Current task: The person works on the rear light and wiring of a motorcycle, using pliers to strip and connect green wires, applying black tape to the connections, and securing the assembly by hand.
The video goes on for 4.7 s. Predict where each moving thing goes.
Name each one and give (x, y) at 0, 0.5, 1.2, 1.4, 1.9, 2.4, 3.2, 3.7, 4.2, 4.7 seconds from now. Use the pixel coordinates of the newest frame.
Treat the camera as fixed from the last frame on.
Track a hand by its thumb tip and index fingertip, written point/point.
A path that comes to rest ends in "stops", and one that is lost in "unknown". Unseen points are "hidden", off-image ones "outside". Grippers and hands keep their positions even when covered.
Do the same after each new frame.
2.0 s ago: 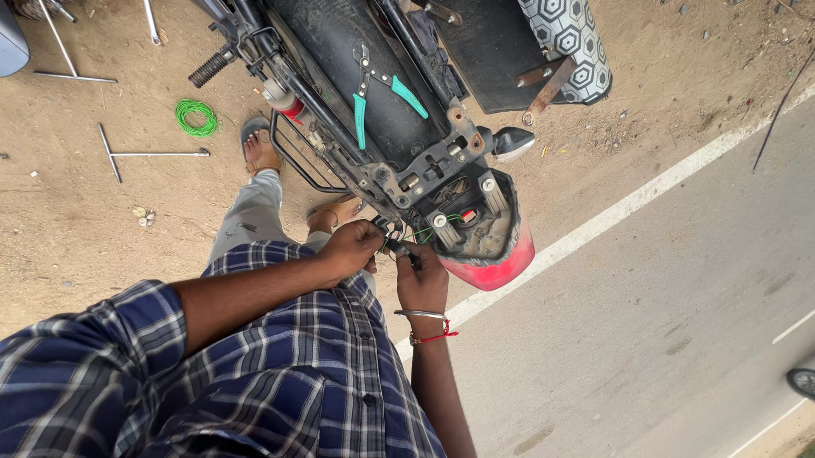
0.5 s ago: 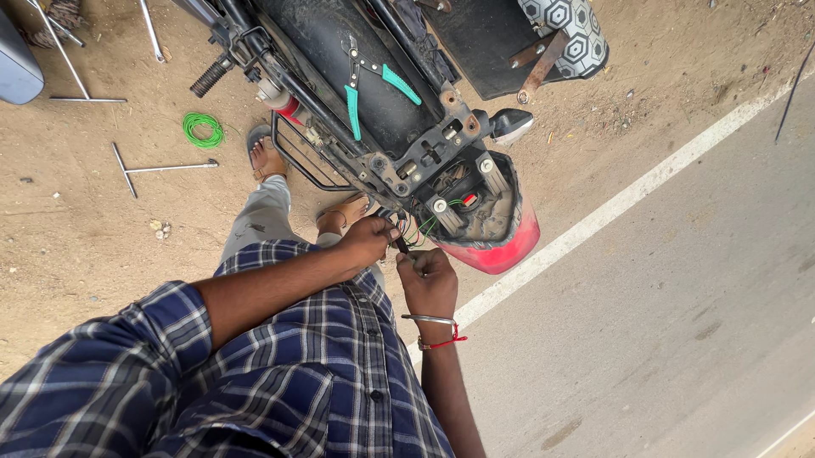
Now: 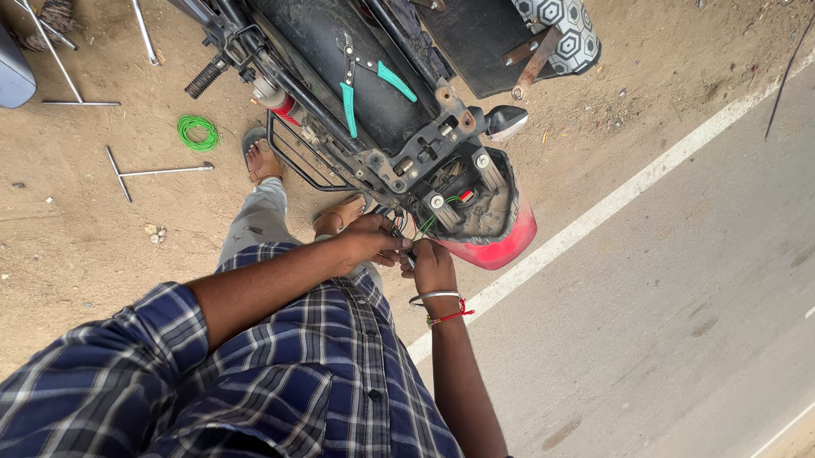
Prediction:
roll of black tape: (410, 262) (407, 287) (411, 248) (411, 249) (405, 245) (398, 244) stops
bunch of tail light wires: (405, 226) (400, 230) (402, 218) (400, 219) (400, 218) (397, 217) (394, 214) (395, 213) (394, 206) (393, 206)
left hand: (406, 242)/(398, 239) (401, 241)/(389, 235) (384, 207)/(388, 223) (395, 224)/(394, 228) (390, 225)/(395, 223) (391, 219)/(386, 218) (383, 210)/(380, 215) (380, 213)/(380, 220) (398, 213)/(388, 213) (382, 200)/(383, 214)
right hand: (422, 241)/(407, 253) (401, 278)/(390, 289) (398, 231)/(398, 245) (398, 236)/(401, 243) (392, 228)/(387, 227) (386, 231)/(386, 233) (386, 226)/(383, 225) stops

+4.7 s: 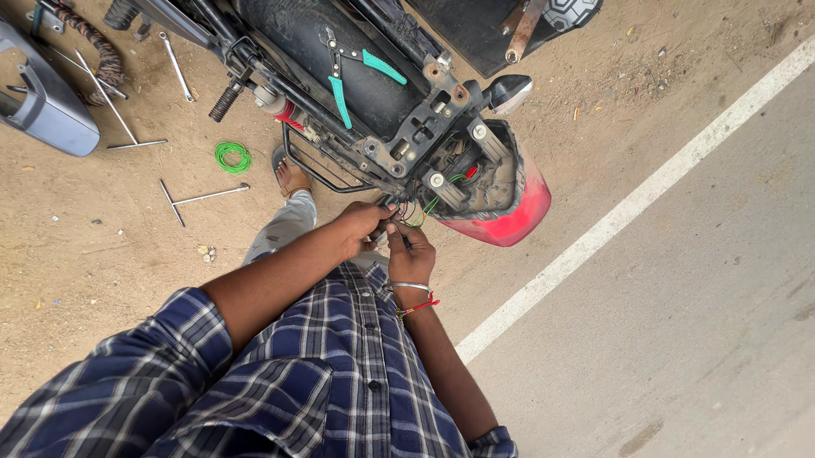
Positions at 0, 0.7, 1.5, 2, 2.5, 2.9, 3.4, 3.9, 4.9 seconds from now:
roll of black tape: (406, 242) (413, 254) (399, 260) (407, 259) (389, 271) (386, 283) (404, 283) (440, 333) (261, 336)
bunch of tail light wires: (407, 212) (405, 213) (404, 222) (405, 226) (408, 234) (413, 239) (416, 240) (430, 270) (430, 270)
left hand: (394, 207)/(397, 220) (393, 207)/(387, 218) (384, 232)/(381, 225) (383, 234)/(380, 222) (384, 223)/(385, 224) (393, 234)/(392, 227) (389, 235)/(388, 237) (370, 297)/(369, 284) (267, 329)/(269, 323)
right hand: (391, 228)/(390, 225) (398, 242)/(397, 239) (394, 239)/(389, 238) (389, 247)/(388, 246) (367, 260)/(371, 253) (375, 273)/(385, 256) (409, 260)/(405, 264) (439, 308)/(433, 308) (321, 248)/(322, 249)

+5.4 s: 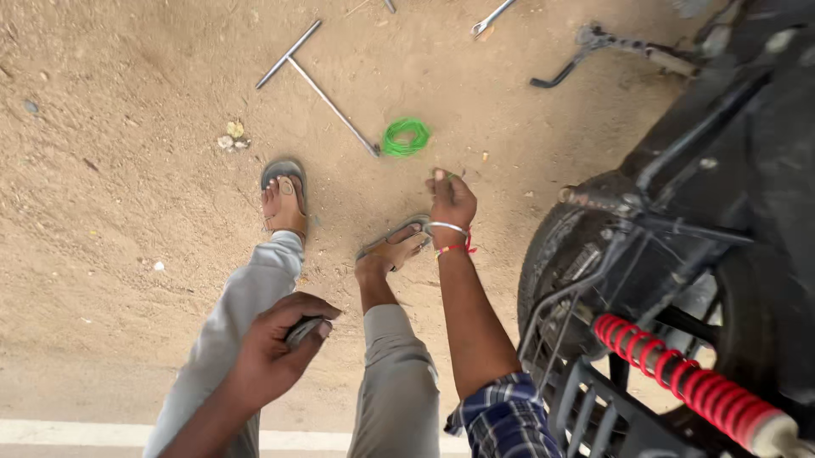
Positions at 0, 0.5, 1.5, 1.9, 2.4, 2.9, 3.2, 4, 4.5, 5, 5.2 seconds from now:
coil of green wire: (405, 137) (436, 382) hidden hidden hidden hidden hidden hidden hidden outside outside
roll of black tape: (303, 332) (299, 413) outside outside outside outside outside outside outside (562, 383) (547, 280)
right hand: (441, 171)/(433, 173) (532, 286)/(522, 270) outside outside outside outside outside outside outside outside outside

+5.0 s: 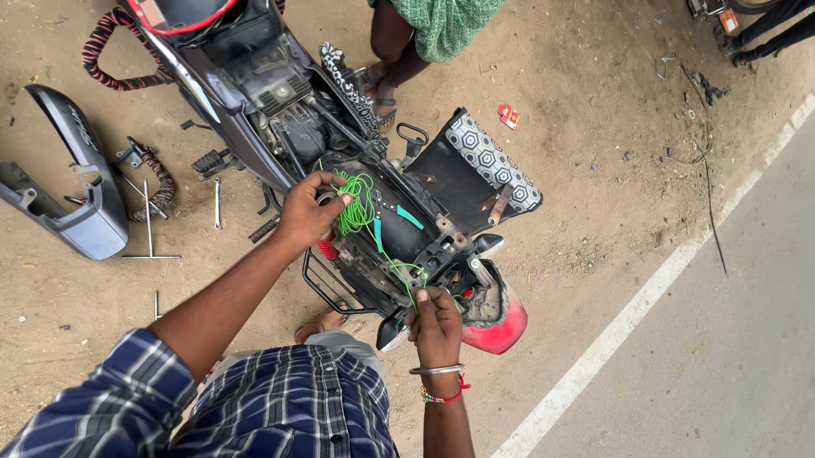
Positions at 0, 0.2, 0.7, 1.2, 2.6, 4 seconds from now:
teal-handled wire stripper pliers: (388, 216) (388, 216) (388, 216) (388, 216) (388, 216) (330, 224)
coil of green wire: (353, 204) (366, 192) (352, 195) stops
roll of black tape: (326, 200) (343, 187) (315, 233) (341, 248) (335, 246) (296, 234)
left hand: (346, 198)/(341, 185) (363, 192)/(357, 179) (332, 232)/(321, 229) (353, 229)/(357, 234) (342, 228)/(345, 230) (316, 226)/(316, 227)
right hand: (423, 293)/(413, 295) (412, 272)/(405, 270) (405, 263)/(400, 261) (388, 276)/(384, 282) (346, 315)/(344, 314) (337, 267)/(329, 243)

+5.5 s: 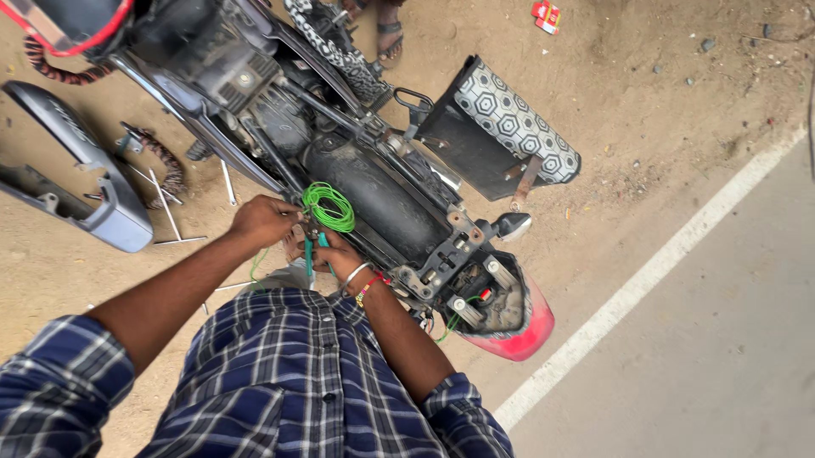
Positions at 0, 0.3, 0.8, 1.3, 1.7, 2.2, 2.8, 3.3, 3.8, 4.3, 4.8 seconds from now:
teal-handled wire stripper pliers: (313, 242) (308, 234) (306, 248) (307, 251) (329, 280) (380, 301) (429, 364) (510, 393) (557, 417) (592, 421) (608, 399)
roll of black tape: hidden hidden hidden hidden hidden hidden (397, 339) (508, 397) (544, 398) (596, 419) (600, 408)
short piece of green wire: hidden hidden hidden hidden (273, 262) (353, 283) (440, 343) (519, 416) (554, 419) (607, 441) (619, 423)
left hand: (299, 217)/(298, 214) (293, 212)/(291, 210) (291, 224)/(289, 221) (289, 227)/(288, 226) (294, 231)/(297, 235) (348, 288)/(350, 294) (428, 351)/(426, 347) (541, 372)/(523, 383) (566, 367)/(560, 377) (617, 385)/(603, 405) (617, 355)/(609, 376)
right hand: (314, 253)/(308, 226) (310, 246)/(303, 222) (311, 258)/(302, 233) (313, 262)/(301, 238) (325, 277)/(319, 259) (369, 285)/(366, 282) (421, 374)/(429, 354) (506, 405)/(508, 386) (555, 428)/(554, 397) (588, 429)/(590, 413) (609, 419)/(598, 391)

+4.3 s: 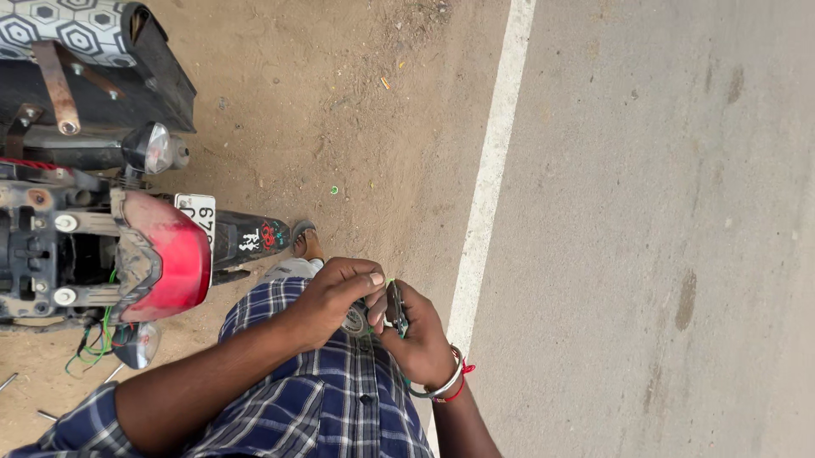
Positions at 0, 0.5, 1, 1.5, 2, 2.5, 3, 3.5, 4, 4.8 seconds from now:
teal-handled wire stripper pliers: (397, 313) (375, 295) (457, 208) (460, 187) (442, 159) (456, 104) (459, 104) (465, 115) (474, 156) (433, 147)
roll of black tape: (355, 321) (320, 316) (404, 258) (429, 252) (437, 226) (463, 187) (478, 179) (495, 169) (520, 207) (484, 204)
short piece of green wire: (372, 338) (348, 322) (400, 234) (420, 209) (437, 185) (460, 154) (453, 171) (454, 195) (495, 172) (485, 180)
left hand: (379, 274)/(369, 301) (327, 250)/(324, 277) (362, 219)/(391, 212) (383, 221)/(380, 181) (390, 200)/(381, 178) (421, 168)/(407, 157) (448, 133)/(437, 132) (452, 158)/(443, 155) (429, 194)/(467, 208) (406, 226)/(440, 226)
right hand: (383, 325)/(375, 310) (366, 315)/(340, 293) (433, 232)/(429, 227) (433, 198)/(438, 202) (426, 173)/(424, 179) (446, 143)/(436, 139) (462, 119)/(457, 97) (468, 121)/(453, 111) (502, 169)/(493, 185) (441, 162)/(434, 153)

